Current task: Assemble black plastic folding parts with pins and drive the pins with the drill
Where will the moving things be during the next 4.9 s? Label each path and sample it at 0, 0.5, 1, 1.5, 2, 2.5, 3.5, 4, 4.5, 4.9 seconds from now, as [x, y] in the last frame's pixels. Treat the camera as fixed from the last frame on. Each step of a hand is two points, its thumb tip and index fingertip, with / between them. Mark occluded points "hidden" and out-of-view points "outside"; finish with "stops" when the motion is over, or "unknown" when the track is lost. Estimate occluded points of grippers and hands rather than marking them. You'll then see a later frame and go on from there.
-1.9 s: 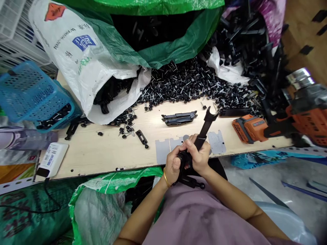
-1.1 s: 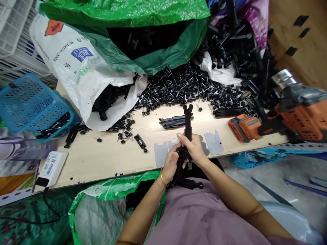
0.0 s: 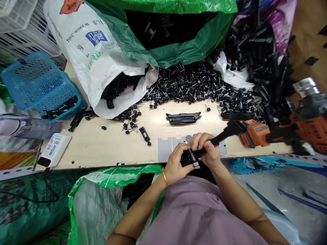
black folding bracket assembly: [200, 151] [199, 149] [193, 153] [192, 149] [192, 148] [187, 172] [187, 158] [181, 161] [185, 154] [187, 141]
left hand: [198, 166]/[192, 151] [192, 157]/[193, 151] [187, 158]/[194, 152] [184, 152]/[186, 135] [183, 154]/[187, 139] [175, 171]/[185, 159] [186, 168]/[183, 152] [178, 167]/[175, 149] [181, 168]/[181, 141] [193, 165]/[192, 146]
right hand: [206, 141]/[201, 150] [203, 136]/[201, 146] [189, 135]/[191, 146] [205, 129]/[199, 140] [208, 126]/[202, 138] [204, 173]/[207, 164] [195, 166]/[200, 162] [187, 164]/[194, 157] [195, 149]/[197, 141] [197, 127]/[190, 115]

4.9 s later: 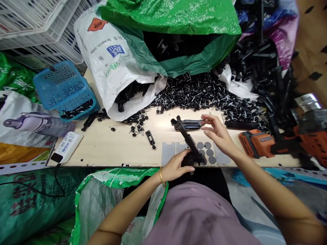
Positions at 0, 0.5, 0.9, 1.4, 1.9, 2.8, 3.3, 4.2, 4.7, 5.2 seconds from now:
black folding bracket assembly: [192, 146] [197, 155] [197, 158] [196, 152] [187, 142] [187, 140] [188, 140] [186, 140] [188, 141] [192, 146]
left hand: [196, 170]/[196, 152] [200, 167]/[195, 158] [202, 171]/[197, 161] [197, 167]/[194, 156] [188, 155]/[182, 144] [184, 153]/[182, 145] [185, 153]/[183, 145] [186, 154]/[180, 149] [186, 154]/[183, 143] [189, 160]/[186, 156]
right hand: [201, 133]/[195, 122] [197, 137]/[195, 144] [192, 143]/[196, 151] [196, 140]/[194, 144] [190, 150]/[193, 155] [190, 151]/[191, 154] [189, 147]/[191, 154] [188, 153]/[189, 153] [189, 152]/[192, 153] [189, 156]/[194, 162]

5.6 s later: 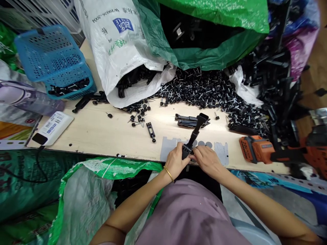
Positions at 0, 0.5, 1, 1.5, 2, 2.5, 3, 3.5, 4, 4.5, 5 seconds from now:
black folding bracket assembly: [191, 142] [193, 141] [191, 141] [191, 141] [195, 149] [186, 161] [188, 176] [190, 164] [192, 144] [189, 133] [188, 122]
left hand: [189, 156]/[185, 149] [189, 156]/[188, 145] [190, 156]/[188, 149] [189, 157]/[187, 150] [193, 162]/[192, 154] [184, 161]/[192, 159] [194, 190]/[191, 176] [186, 161]/[187, 148] [197, 150]/[196, 137] [197, 139]/[201, 126] [199, 126]/[200, 109]
right hand: [192, 156]/[194, 154] [195, 147]/[195, 158] [195, 149]/[194, 157] [192, 152]/[195, 157] [205, 146]/[204, 145] [207, 159]/[210, 157] [195, 186]/[201, 184] [205, 153]/[191, 154] [216, 142]/[206, 137] [207, 137]/[205, 136] [216, 93]/[218, 89]

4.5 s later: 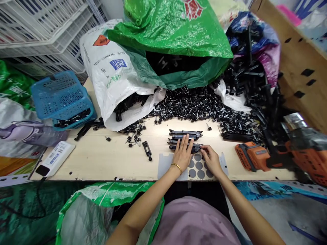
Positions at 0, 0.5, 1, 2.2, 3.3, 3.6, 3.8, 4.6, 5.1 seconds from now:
black folding bracket assembly: [185, 147] [184, 135] stops
black plastic channel bar: hidden hidden [214, 94] [198, 160] [193, 155] stops
short black link with ball end: hidden hidden hidden [179, 153] [184, 153] [185, 151] [185, 152] [186, 154] [186, 155]
left hand: [193, 153]/[194, 139] [193, 139]/[192, 123] [161, 122]/[155, 113] [181, 154]/[182, 148] [185, 154]/[185, 148] stops
right hand: [202, 150]/[201, 148] [204, 107]/[205, 103] [214, 100]/[218, 96] [212, 159]/[206, 156] [195, 162]/[190, 148] stops

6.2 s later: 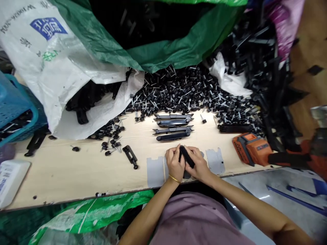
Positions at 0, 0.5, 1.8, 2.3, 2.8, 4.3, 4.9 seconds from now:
black plastic channel bar: [187, 157] [185, 165] [179, 155] [186, 167] [188, 172] [192, 182] [174, 158]
short black link with ball end: [180, 155] hidden [173, 174] hidden hidden hidden hidden
black forked plastic arm: hidden hidden [197, 136] [207, 147] [211, 150] [210, 159] [203, 159]
left hand: [181, 154]/[181, 144] [184, 172]/[197, 165] [180, 158]/[182, 150] [192, 172]/[191, 162] [192, 178]/[191, 166] [186, 182]/[191, 175] [180, 159]/[187, 155]
right hand: [187, 164]/[184, 147] [244, 83]/[251, 75] [191, 145]/[198, 152] [200, 154]/[193, 154] [205, 159]/[193, 165] [202, 164]/[200, 173] [210, 157]/[211, 162]

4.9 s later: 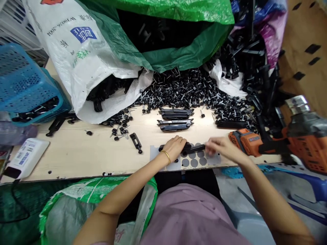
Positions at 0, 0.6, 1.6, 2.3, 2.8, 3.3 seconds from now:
metal pin with black head: [202, 115] [203, 134] hidden hidden hidden hidden
left hand: [179, 148]/[187, 144] [143, 115]/[146, 110] [157, 150]/[159, 145] [166, 153]/[164, 145] [180, 151]/[184, 143] [180, 149]/[184, 143]
right hand: [206, 143]/[206, 149] [204, 138]/[205, 133] [192, 149]/[190, 149] [194, 158]/[190, 149] [193, 153]/[192, 146] [194, 152]/[188, 144]

